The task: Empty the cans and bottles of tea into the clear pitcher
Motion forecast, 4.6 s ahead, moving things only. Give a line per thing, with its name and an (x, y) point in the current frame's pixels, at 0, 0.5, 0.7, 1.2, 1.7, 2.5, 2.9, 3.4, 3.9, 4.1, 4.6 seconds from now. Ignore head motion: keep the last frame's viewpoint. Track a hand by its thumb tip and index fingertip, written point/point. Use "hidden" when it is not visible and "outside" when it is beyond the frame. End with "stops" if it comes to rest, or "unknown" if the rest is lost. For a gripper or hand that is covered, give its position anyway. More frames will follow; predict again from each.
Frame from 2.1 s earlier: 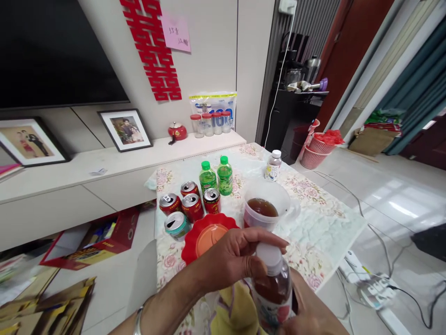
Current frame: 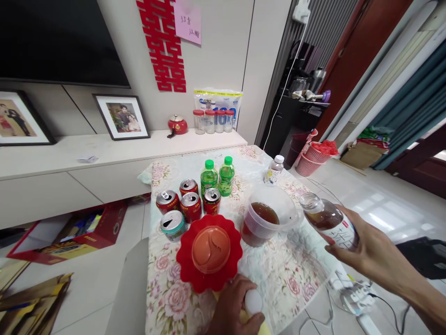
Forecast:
clear tea bottle with red fruit label: (332, 224) (320, 210) (319, 210) (317, 208) (319, 208) (320, 206) (321, 205) (321, 204) (321, 203) (320, 202) (314, 199)
right hand: (328, 239)/(327, 208) (329, 223)/(319, 195) (333, 223)/(319, 195) (334, 221)/(318, 196) (337, 220)/(319, 194) (342, 218)/(322, 193) (341, 216)/(323, 193) (350, 214)/(325, 192) (355, 208)/(328, 188) (356, 204)/(327, 186) (351, 199)/(318, 184)

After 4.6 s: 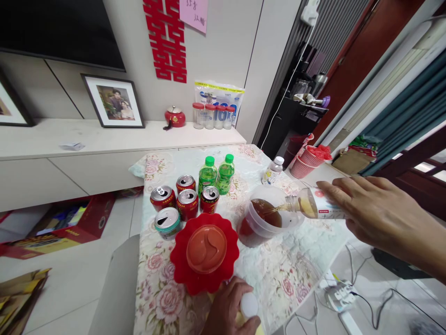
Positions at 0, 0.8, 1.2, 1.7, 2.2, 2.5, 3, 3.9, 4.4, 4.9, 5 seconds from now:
clear tea bottle with red fruit label: (316, 203) (294, 200) (292, 199) (305, 205) (289, 291) (266, 296) (261, 300) (251, 306) (227, 209) (232, 197) (233, 199)
left hand: (241, 319)/(250, 296) (240, 318)/(250, 295) (241, 319)/(249, 296) (243, 319)/(252, 296) (241, 269)/(240, 248) (248, 283)/(245, 252) (253, 292)/(254, 261) (249, 321)/(253, 271) (215, 203)/(225, 186) (234, 187)/(238, 180) (234, 188)/(236, 182)
right hand: (353, 205)/(323, 189) (317, 189)/(299, 186) (316, 192)/(298, 185) (334, 212)/(308, 189) outside/(277, 266) outside/(254, 283) outside/(249, 282) outside/(235, 279) (257, 315)/(251, 276) (304, 237)/(305, 235) (295, 207)/(298, 203)

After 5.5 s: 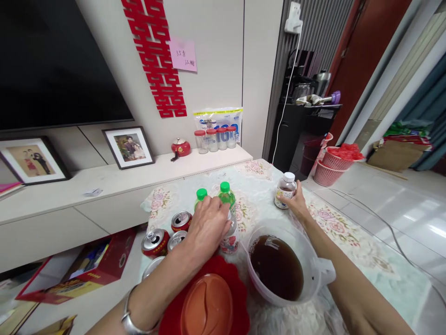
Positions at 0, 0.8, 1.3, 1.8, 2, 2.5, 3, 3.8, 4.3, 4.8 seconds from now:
clear tea bottle with yellow fruit label: (285, 191) outside hidden outside outside outside outside (361, 285) stops
left hand: (226, 221)/(227, 214) outside/(305, 326) unknown
right hand: (283, 188)/(287, 183) outside outside outside outside outside (397, 328)/(383, 267) (395, 287)/(362, 239) (397, 283)/(360, 236) (399, 279)/(360, 234)

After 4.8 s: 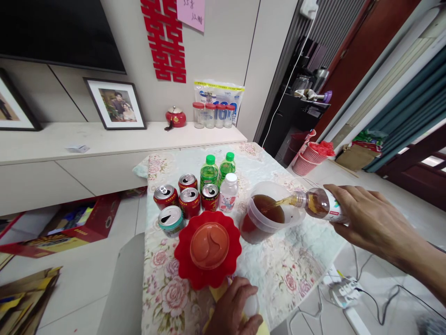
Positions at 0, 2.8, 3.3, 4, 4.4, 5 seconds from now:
clear tea bottle with yellow fruit label: (323, 204) hidden (303, 200) (266, 295) (260, 298) (253, 296)
left hand: (248, 315)/(255, 293) (246, 315)/(256, 294) (254, 316)/(257, 291) (241, 278)/(239, 251) (242, 281)/(246, 260) (247, 275)/(242, 257)

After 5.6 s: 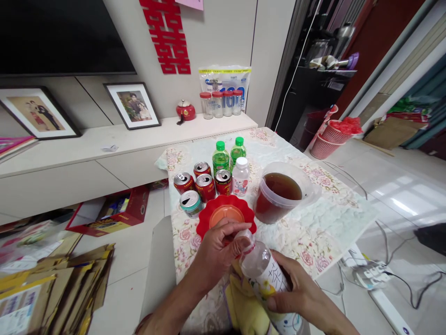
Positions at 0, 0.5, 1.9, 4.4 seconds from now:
clear tea bottle with yellow fruit label: (270, 283) (263, 262) (264, 266) (255, 167)
left hand: (251, 237)/(252, 227) (247, 230)/(245, 223) (254, 238)/(248, 212) (201, 256)/(197, 245)
right hand: (269, 308)/(250, 258) (264, 279)/(259, 238) (261, 294)/(251, 245) unknown

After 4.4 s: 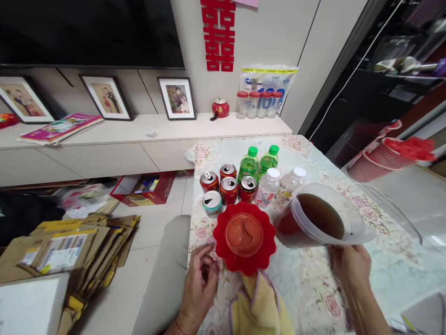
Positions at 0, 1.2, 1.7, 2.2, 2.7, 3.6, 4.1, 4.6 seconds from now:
round orange pitcher lid: (244, 234) (330, 257) (354, 217) (357, 212) (357, 220) (356, 229) (363, 215) (330, 211)
left hand: (214, 261)/(212, 248) (279, 258)/(279, 218) (346, 247)/(327, 199) (365, 244)/(338, 203) (362, 258)/(347, 216) (350, 211)/(331, 226) (289, 192)/(286, 189) (326, 254)/(300, 186)

